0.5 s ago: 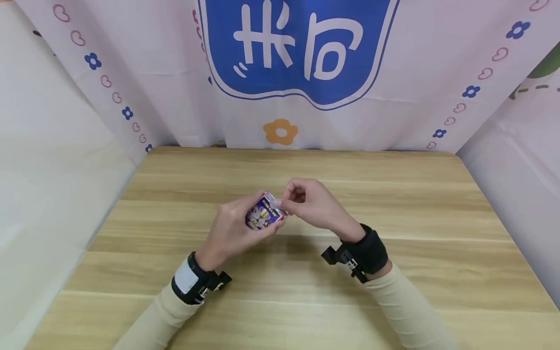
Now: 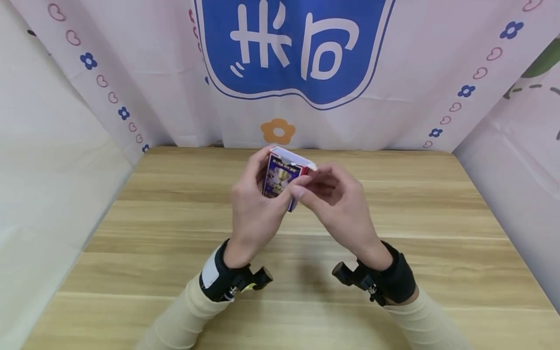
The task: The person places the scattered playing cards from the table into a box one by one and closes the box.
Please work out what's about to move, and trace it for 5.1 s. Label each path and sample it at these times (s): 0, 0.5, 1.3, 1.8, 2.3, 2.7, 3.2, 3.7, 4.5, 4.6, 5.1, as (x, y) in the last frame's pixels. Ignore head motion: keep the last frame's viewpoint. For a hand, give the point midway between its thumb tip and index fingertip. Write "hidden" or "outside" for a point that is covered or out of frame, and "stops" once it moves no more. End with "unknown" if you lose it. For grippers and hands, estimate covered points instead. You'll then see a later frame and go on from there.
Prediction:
purple and red playing card box: (284, 179) (307, 183) (309, 208) (298, 204) (306, 195) stops
left hand: (281, 167) (280, 174) (292, 191) (282, 186) (312, 201) stops
right hand: (292, 186) (328, 166) (315, 182) (313, 179) (323, 172) stops

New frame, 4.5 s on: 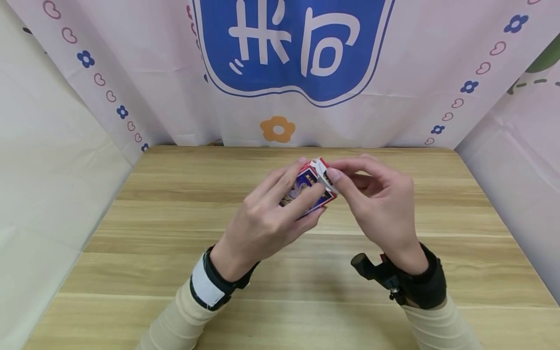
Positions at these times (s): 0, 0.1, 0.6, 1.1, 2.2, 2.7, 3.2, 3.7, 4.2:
purple and red playing card box: (305, 191) (306, 190) (306, 191) (307, 192) (303, 190) (297, 187) (289, 184) (296, 191) hidden
left hand: (314, 199) (315, 199) (315, 199) (315, 199) (312, 195) (298, 183) (289, 181) (293, 184) unknown
right hand: (322, 171) (322, 170) (323, 171) (321, 173) (314, 174) (313, 174) (298, 180) (286, 199) unknown

